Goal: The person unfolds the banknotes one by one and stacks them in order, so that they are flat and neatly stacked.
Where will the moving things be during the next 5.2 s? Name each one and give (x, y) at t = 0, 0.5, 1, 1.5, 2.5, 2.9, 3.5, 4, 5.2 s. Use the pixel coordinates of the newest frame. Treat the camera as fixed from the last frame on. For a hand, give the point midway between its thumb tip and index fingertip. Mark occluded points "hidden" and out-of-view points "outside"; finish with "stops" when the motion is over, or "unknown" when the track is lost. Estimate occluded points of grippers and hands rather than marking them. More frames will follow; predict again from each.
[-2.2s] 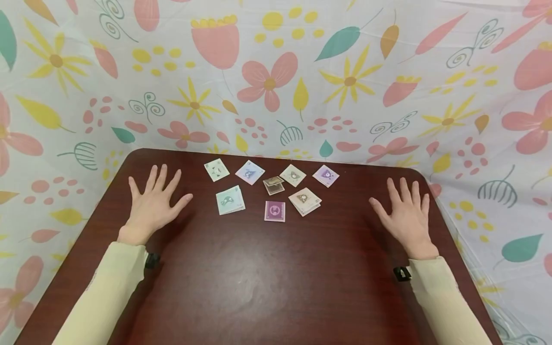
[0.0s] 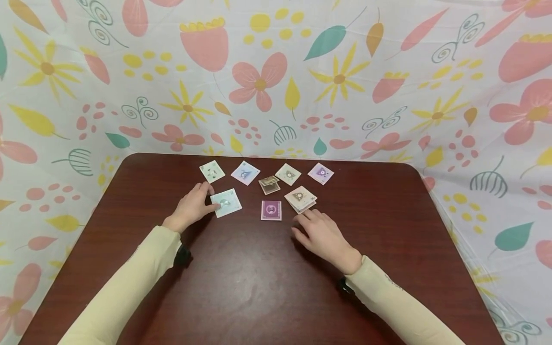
green 50 banknote: (226, 202) (228, 204) (246, 207) (271, 219) (277, 222) (282, 226) (282, 229) (280, 224) (271, 241)
left hand: (224, 201) (225, 197) (243, 200) (271, 207) (274, 212) (268, 214) (271, 212) (262, 217) (257, 237)
right hand: (303, 226) (305, 223) (298, 214) (290, 206) (297, 211) (302, 214) (304, 215) (315, 211) (304, 238)

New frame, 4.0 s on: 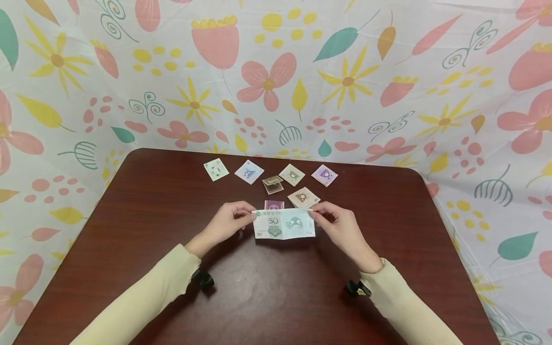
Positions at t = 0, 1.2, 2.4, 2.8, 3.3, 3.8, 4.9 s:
green 50 banknote: (284, 224) (275, 240) stops
left hand: (265, 217) (260, 236) stops
right hand: (319, 213) (306, 239) (305, 242) (308, 226) (327, 197) stops

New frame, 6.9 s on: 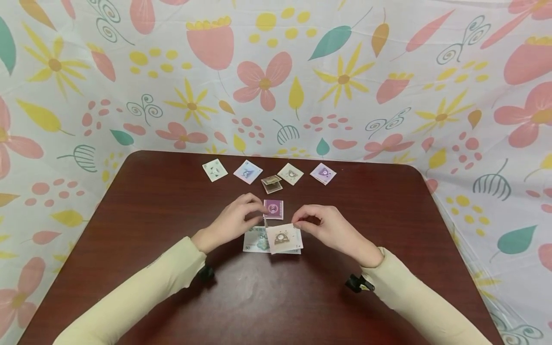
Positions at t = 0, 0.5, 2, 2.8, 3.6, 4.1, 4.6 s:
beige 20 banknote: (281, 238) (281, 232) (279, 223) (274, 245) (272, 239) stops
left hand: (274, 215) (266, 220) (260, 220) (260, 241) stops
right hand: (304, 225) (313, 221) (313, 224) (307, 245) (303, 240) stops

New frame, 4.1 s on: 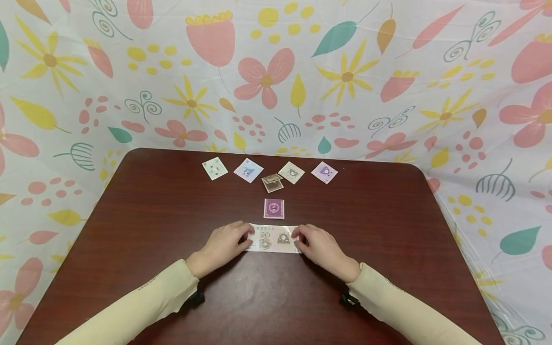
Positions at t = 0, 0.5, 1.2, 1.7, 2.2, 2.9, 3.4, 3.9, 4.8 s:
blue 10 banknote: (248, 170) (248, 170) (248, 170) (248, 170) (248, 170) (248, 170) (249, 171) (249, 173) (249, 186)
left hand: (261, 238) (261, 239) (260, 239) (260, 239) (255, 201) (248, 172) (248, 172) (246, 171) (244, 186)

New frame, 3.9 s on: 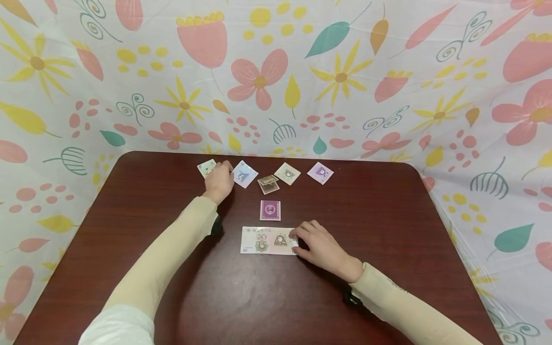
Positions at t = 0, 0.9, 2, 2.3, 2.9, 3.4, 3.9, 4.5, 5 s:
blue 10 banknote: (244, 174) (244, 188) (272, 234) (271, 233) (273, 234) (277, 234) (277, 227) (274, 226) (272, 229)
left hand: (241, 173) (239, 188) (268, 227) (268, 226) (270, 227) (269, 222) (261, 221) (255, 219) (255, 230)
right hand: (301, 243) (301, 242) (299, 233) (296, 233) (294, 230) (300, 229) (311, 222) (312, 225) (307, 228)

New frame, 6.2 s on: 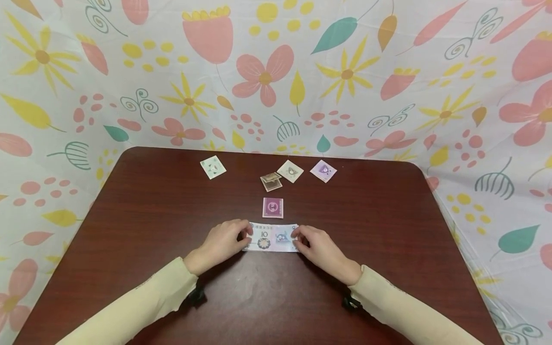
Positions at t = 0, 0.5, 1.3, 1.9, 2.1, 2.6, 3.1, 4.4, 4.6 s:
right hand: (303, 239) (303, 240) (304, 240) (304, 241) (304, 241) (313, 225) (333, 192) (342, 173) (341, 174)

